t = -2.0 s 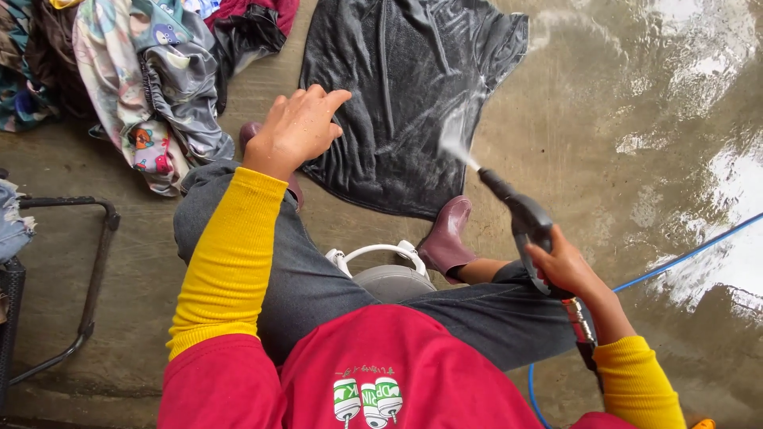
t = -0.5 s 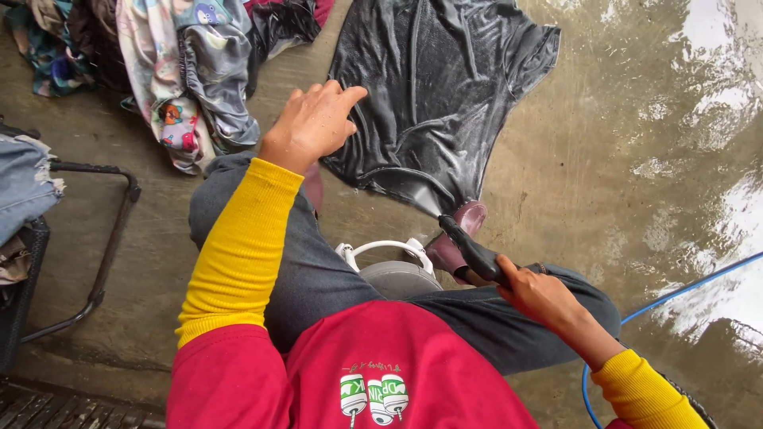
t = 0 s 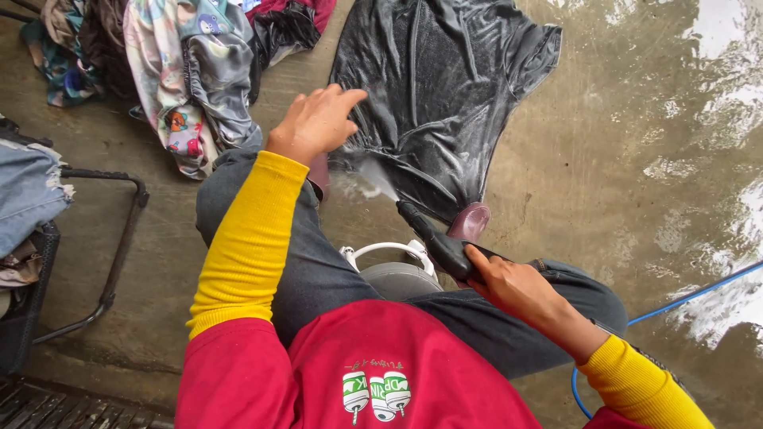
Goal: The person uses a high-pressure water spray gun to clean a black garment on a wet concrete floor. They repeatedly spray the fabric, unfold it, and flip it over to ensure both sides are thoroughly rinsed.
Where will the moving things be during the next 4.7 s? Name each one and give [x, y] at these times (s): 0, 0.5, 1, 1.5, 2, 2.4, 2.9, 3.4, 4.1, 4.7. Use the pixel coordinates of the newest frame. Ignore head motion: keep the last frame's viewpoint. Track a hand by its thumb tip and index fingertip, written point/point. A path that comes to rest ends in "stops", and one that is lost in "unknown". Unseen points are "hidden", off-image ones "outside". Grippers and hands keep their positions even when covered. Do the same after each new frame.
black pressure washer spray gun: [446, 250] [446, 235] [428, 219] [413, 231] [515, 240] [509, 248] [523, 253] [530, 248] [576, 205] [541, 204]
left hand: [356, 127]/[364, 95] [366, 102]/[374, 71] [339, 104]/[343, 72] [344, 100]/[349, 69] [344, 104]/[353, 77] stops
right hand: [475, 283]/[468, 247] [475, 275]/[468, 237] [462, 257]/[455, 222] [444, 267]/[438, 230] [515, 271]/[528, 268] [514, 273]/[527, 280] [525, 273]/[538, 279] [531, 268]/[547, 276] [563, 233]/[577, 231] [530, 230]/[548, 228]

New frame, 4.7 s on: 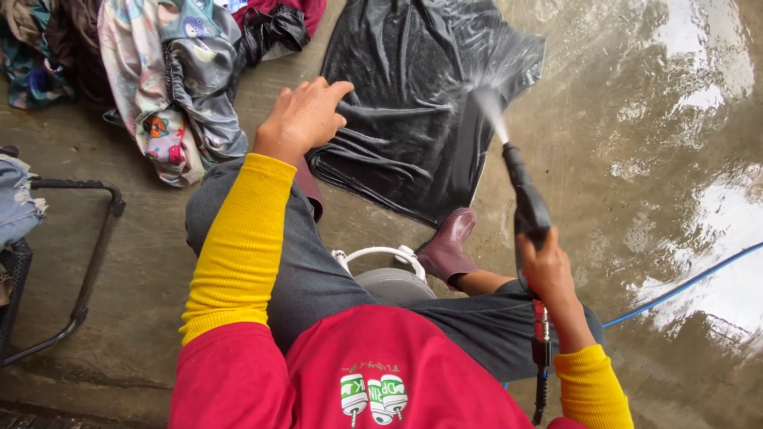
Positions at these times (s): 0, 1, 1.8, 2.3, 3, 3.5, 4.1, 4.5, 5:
black pressure washer spray gun: [532, 214] [487, 236] [494, 218] [473, 226] [482, 229] [460, 246] [453, 238] [428, 244] [412, 237]
left hand: [339, 117]/[348, 86] [341, 117]/[351, 88] [344, 118]/[350, 86] [343, 118]/[353, 89] [351, 131]/[358, 106] [362, 185]/[366, 176] [362, 231]/[364, 202] [359, 239]/[362, 213] [358, 226]/[363, 208]
right hand: [522, 239]/[538, 237] [488, 268]/[503, 258] [488, 254]/[507, 241] [471, 265]/[489, 242] [478, 266]/[499, 245] [458, 285]/[476, 265] [456, 283]/[471, 260] [436, 290]/[448, 260] [421, 281]/[432, 252]

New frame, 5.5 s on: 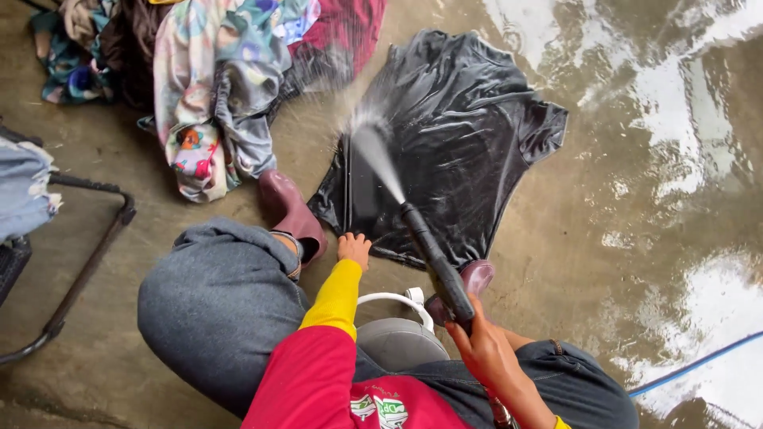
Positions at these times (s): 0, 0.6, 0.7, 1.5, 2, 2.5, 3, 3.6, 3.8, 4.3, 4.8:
black pressure washer spray gun: [442, 272] [431, 263] [426, 269] [418, 275] [461, 273] [500, 228] [495, 288] [489, 270] [459, 290] [450, 295] [468, 256]
black T-shirt: [435, 149] [435, 148] [433, 148] [435, 153] [432, 151] [430, 152] [437, 173] stops
left hand: [365, 260]/[366, 246] [364, 262]/[364, 246] [362, 257]/[364, 246] [361, 251]/[364, 248] [369, 259]/[366, 251] [381, 243]/[389, 238] [403, 291]/[405, 290] [379, 286]/[395, 275] stops
right hand: [450, 326]/[462, 292] [438, 314]/[445, 280] [436, 320]/[444, 286] [429, 313]/[434, 287] [468, 311]/[476, 296] [500, 266]/[510, 262] [500, 332]/[510, 320] [488, 319]/[503, 294] [470, 330]/[480, 307] [460, 339]/[471, 310] [470, 305]/[485, 270]

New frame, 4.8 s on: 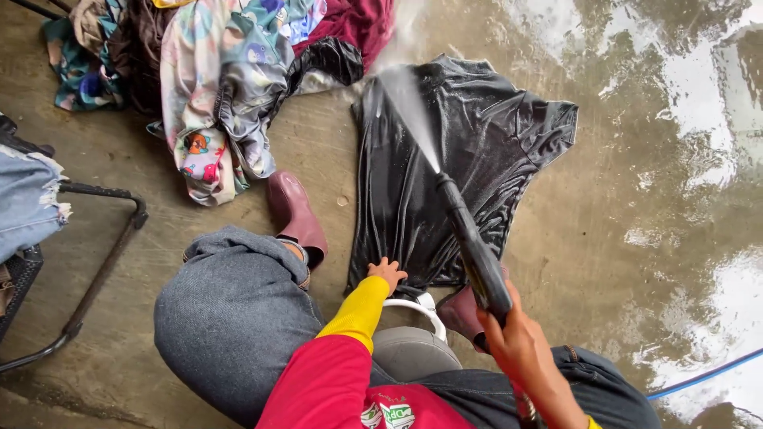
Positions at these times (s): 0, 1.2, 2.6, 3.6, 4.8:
black pressure washer spray gun: [480, 262] [476, 242] [493, 260] [462, 274] [448, 275]
left hand: [389, 291]/[406, 276] [390, 288]/[407, 275] [347, 109]/[348, 102] [376, 202]/[380, 198] [378, 223]/[382, 212]
right hand: [481, 315]/[498, 277] [479, 294]/[494, 261] [503, 310]/[499, 321] [469, 321]/[478, 301] [456, 319]/[469, 293]

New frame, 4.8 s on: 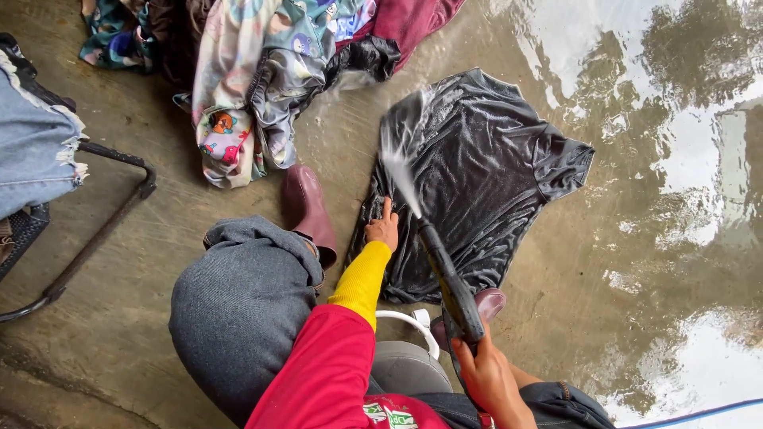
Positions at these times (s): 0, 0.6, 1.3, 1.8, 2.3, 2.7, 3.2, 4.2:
black pressure washer spray gun: [455, 296] [445, 280] [466, 262] [479, 221] [490, 249] [504, 246] [479, 282] [514, 289]
black T-shirt: [463, 185] [461, 183] [462, 185] [460, 186] [460, 187] [456, 181] [447, 185] [422, 206]
left hand: [384, 231]/[390, 221] [391, 222]/[392, 210] [388, 216]/[390, 214] [386, 218]/[388, 218] [372, 170]/[378, 166] [391, 203]/[395, 172] [387, 250]/[395, 223] [389, 308]/[391, 286]
right hand: [459, 341]/[473, 317] [449, 322]/[459, 301] [461, 301]/[470, 302] [468, 262]/[478, 268] [485, 288]/[488, 286] [500, 287]/[500, 291] [478, 319]/[489, 301] [511, 328]/[520, 314]

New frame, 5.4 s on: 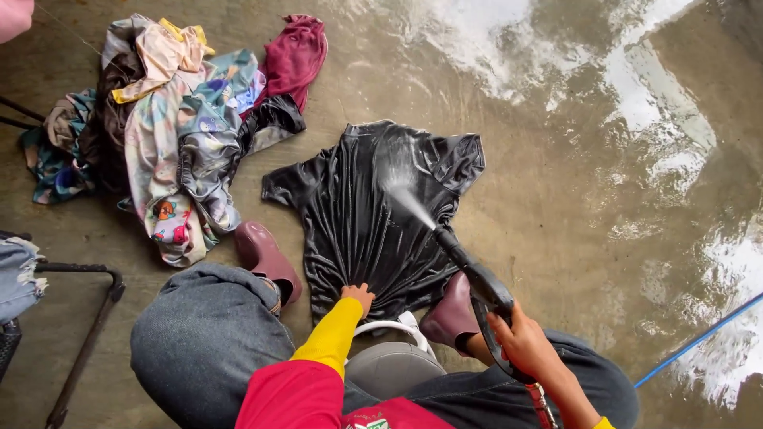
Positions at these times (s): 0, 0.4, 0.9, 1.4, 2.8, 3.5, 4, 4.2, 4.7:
black pressure washer spray gun: [484, 286] [478, 283] [498, 264] [487, 261] [501, 286] [502, 271] [466, 273] [461, 272] [472, 273]
black T-shirt: [376, 217] [373, 214] [374, 216] [373, 220] [372, 221] [365, 233] [354, 231] [353, 235] [354, 242]
left hand: [361, 311]/[374, 295] [367, 302]/[373, 290] [379, 310]/[390, 297] [379, 313]/[387, 306] [387, 297]/[400, 290] [368, 314]/[368, 305] [359, 282]/[370, 274] [357, 297]/[359, 287] [360, 221]/[359, 223]
right hand: [491, 315]/[496, 311] [486, 319]/[491, 309] [500, 291]/[508, 295] [491, 288]/[500, 289] [506, 311]/[512, 313] [502, 299]/[509, 300] [474, 304]/[486, 288] [468, 305]/[477, 286] [476, 310]/[480, 300]

